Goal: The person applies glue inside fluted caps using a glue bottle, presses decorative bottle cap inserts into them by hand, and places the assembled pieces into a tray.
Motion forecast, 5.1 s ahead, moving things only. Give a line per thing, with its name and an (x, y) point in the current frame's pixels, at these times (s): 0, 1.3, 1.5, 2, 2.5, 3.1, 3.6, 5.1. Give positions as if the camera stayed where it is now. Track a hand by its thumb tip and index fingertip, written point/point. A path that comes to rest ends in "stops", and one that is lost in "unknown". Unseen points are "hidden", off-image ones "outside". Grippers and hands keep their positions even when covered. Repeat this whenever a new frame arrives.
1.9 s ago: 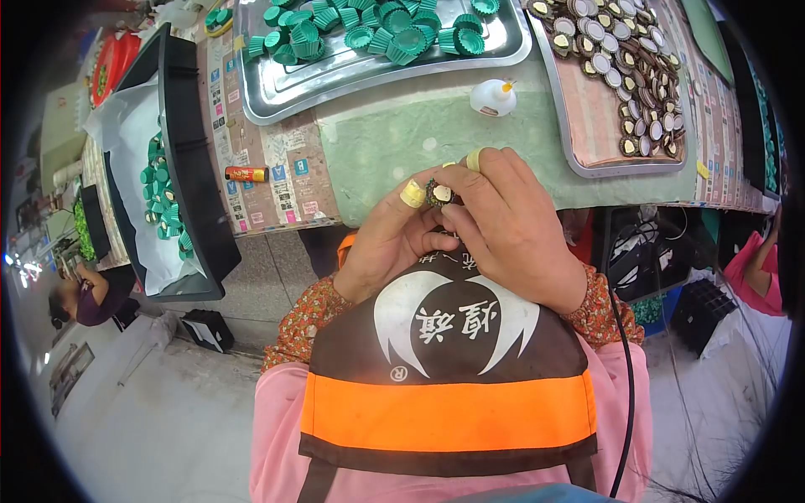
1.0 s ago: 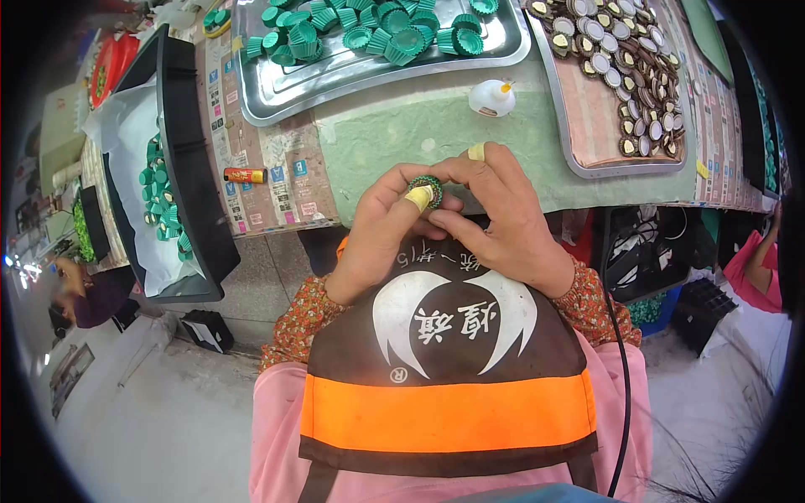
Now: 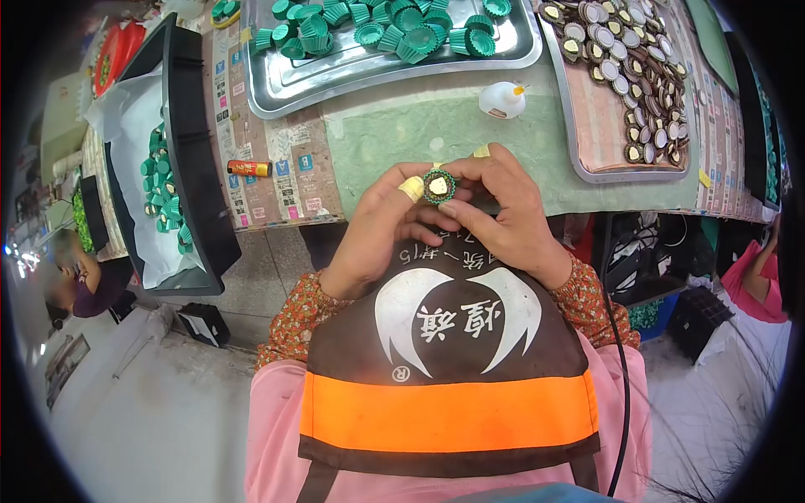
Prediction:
white glue bottle with orange nozzle: (501, 99) (501, 99) (499, 102) (502, 121) (487, 149) (511, 187) (496, 235) (496, 215)
green fluted cap: hidden hidden (305, 45) (362, 77) (448, 176) (420, 175) (427, 184) (414, 186)
left hand: (417, 180)/(437, 175) (293, 77)/(287, 52) (309, 57)/(301, 41) (364, 110)/(350, 89) (453, 203)/(435, 146) (395, 180)/(426, 149) (404, 186)/(434, 156) (414, 204)/(400, 168)
right hand: (455, 207)/(452, 173) (511, 134)/(532, 86) (496, 119)/(510, 81) (481, 137)/(495, 106) (458, 166)/(473, 133) (497, 209)/(509, 165) (481, 234)/(486, 213) (481, 213)/(494, 192)

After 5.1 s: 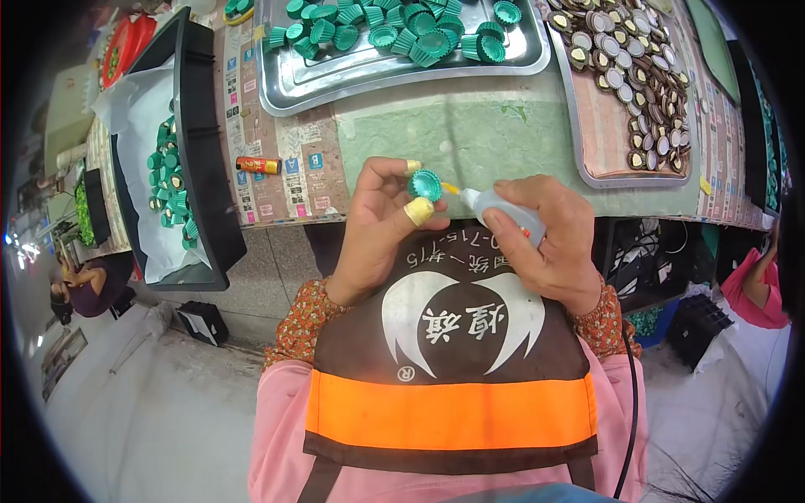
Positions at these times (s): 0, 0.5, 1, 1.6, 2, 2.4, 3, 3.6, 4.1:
white glue bottle with orange nozzle: (506, 215) (515, 145) (494, 112) stops
green fluted cap: (425, 186) (401, 177) (403, 174) (421, 164) (430, 166) (426, 168) (431, 171) (433, 172) hidden
brown round insert with gold heart: hidden hidden hidden hidden (600, 132) (602, 130) (605, 135) (610, 162) (612, 139)
left hand: (426, 203)/(412, 169) (413, 198)/(382, 165) (412, 194)/(383, 163) (421, 182)/(402, 144) (429, 183)/(425, 140) (416, 180)/(427, 146) (419, 178)/(430, 147) (423, 182)/(431, 148) unknown
right hand: (492, 213)/(505, 193) (497, 160)/(514, 120) (509, 129)/(519, 89) (628, 91)/(624, 73) (612, 137)/(610, 121) (621, 145)/(612, 115) (602, 142)/(623, 136) (635, 154)/(623, 131) (615, 148)/(620, 139)

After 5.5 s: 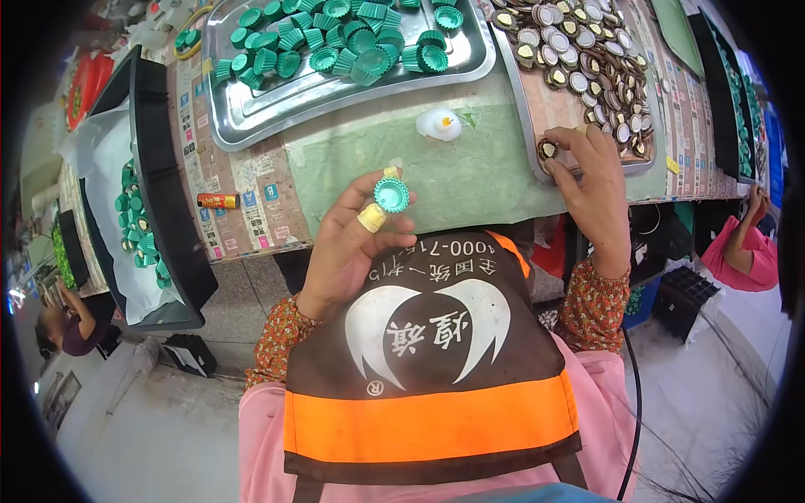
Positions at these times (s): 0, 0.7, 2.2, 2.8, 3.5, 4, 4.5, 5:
green fluted cap: (391, 195) (392, 197) (396, 207) (399, 207) (386, 210) (388, 213) stops
brown round insert with gold heart: (547, 148) (546, 145) (400, 209) (403, 211) (388, 214) stops
left hand: (374, 206)/(390, 171) (375, 209)/(387, 174) (386, 221)/(396, 182) (390, 222)/(399, 187) (380, 219)/(388, 187) (383, 213)/(394, 196) (386, 223)/(394, 199) (387, 221)/(397, 198)
right hand: (559, 165)/(560, 135) (556, 161)/(561, 134) (422, 229)/(401, 187) (419, 228)/(410, 197) (406, 230)/(398, 195) (410, 228)/(400, 198) stops

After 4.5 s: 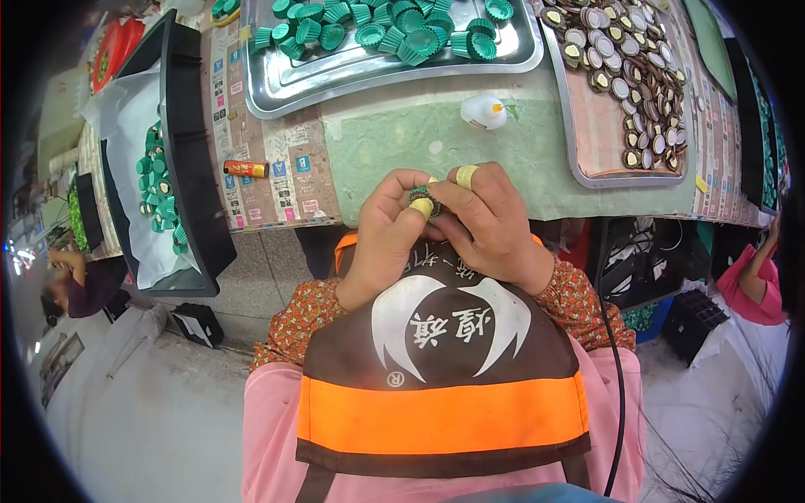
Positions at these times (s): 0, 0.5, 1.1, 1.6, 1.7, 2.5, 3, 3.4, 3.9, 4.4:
white glue bottle with orange nozzle: (483, 112) (483, 112) (483, 112) (483, 112) (483, 112) (483, 112) (483, 112) (483, 112) (483, 112) (495, 134)
green fluted cap: (424, 201) (426, 199) (417, 199) (427, 194) (425, 195) (424, 196) (417, 202) (151, 203) hidden hidden
left hand: (423, 206)/(432, 182) (424, 204)/(435, 181) (419, 202)/(430, 180) (422, 197)/(424, 182) (422, 196)/(425, 187) (399, 178)/(421, 183) (413, 196)/(416, 188) (152, 211)/(158, 172) (266, 69)/(265, 48) (337, 104)/(328, 86)
right hand: (444, 220)/(436, 186) (446, 216)/(442, 184) (437, 218)/(431, 190) (442, 211)/(436, 173) (441, 211)/(434, 176) (442, 212)/(434, 178) (432, 215)/(424, 183) (470, 196)/(466, 173) (492, 146)/(509, 102) (476, 147)/(482, 114)

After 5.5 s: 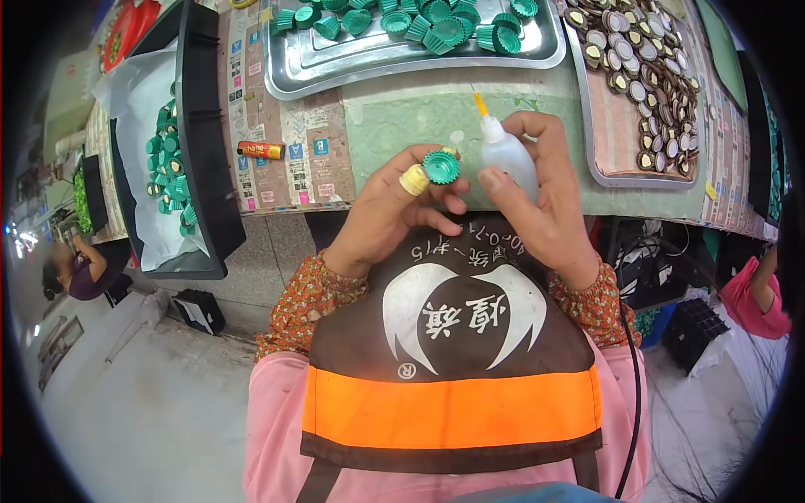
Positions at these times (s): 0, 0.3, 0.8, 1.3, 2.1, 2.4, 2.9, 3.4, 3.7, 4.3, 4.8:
white glue bottle with orange nozzle: (507, 160) (527, 192) (513, 229) (507, 229) (509, 221) (512, 219) (548, 130) (526, 107) stops
green fluted cap: (440, 167) (434, 167) (439, 177) (446, 184) (438, 184) (428, 180) (423, 174) (421, 172) (425, 162) (434, 165) (437, 165)
brown round insert with gold heart: hidden hidden hidden hidden hidden hidden hidden hidden (621, 83) (627, 128) (626, 127)
left hand: (422, 167)/(449, 151) (407, 164)/(441, 145) (418, 173)/(448, 151) (424, 178)/(459, 164) (430, 190)/(438, 168) (436, 202)/(413, 158) (434, 197)/(416, 145) (435, 194)/(418, 145) (417, 170)/(420, 137) (407, 162)/(423, 135) (424, 171)/(438, 140)
right hand: (487, 170)/(504, 137) (509, 206)/(524, 164) (497, 225)/(506, 205) (497, 222)/(499, 212) (499, 216)/(510, 210) (497, 215)/(511, 200) (533, 144)/(549, 108) (544, 122)/(557, 86) (627, 100)/(627, 80) (651, 142)/(651, 129) (628, 140)/(639, 121)

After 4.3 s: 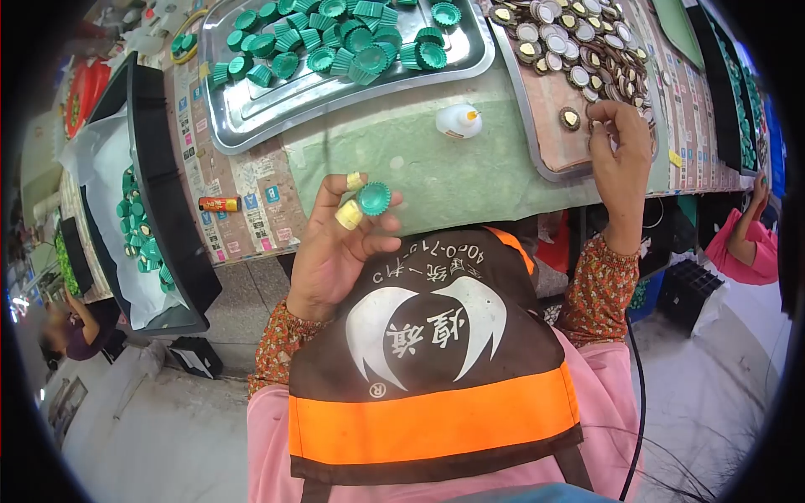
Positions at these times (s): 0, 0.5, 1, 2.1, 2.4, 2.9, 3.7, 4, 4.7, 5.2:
green fluted cap: (374, 199) (377, 198) (387, 203) (394, 212) (395, 212) (391, 217) (384, 221) (380, 223) (381, 219) (381, 214)
brown round insert with gold heart: (570, 118) (569, 118) (438, 212) (398, 215) (397, 216) (397, 220) (385, 223) (380, 226) (382, 223) (381, 216)
left hand: (346, 203)/(359, 171) (362, 209)/(377, 171) (365, 215)/(391, 179) (387, 226)/(396, 188) (389, 228)/(396, 192) (386, 220)/(393, 200) (390, 225)/(388, 201) (389, 227)/(384, 200) (387, 228)/(383, 201) (382, 216)/(385, 197)
right hand: (598, 128)/(595, 114) (574, 130)/(582, 109) (460, 225)/(446, 188) (416, 231)/(403, 196) (414, 230)/(403, 203) (407, 233)/(397, 211) (406, 233)/(398, 210) (405, 232)/(394, 212) (403, 234)/(391, 207) (401, 229)/(392, 199)

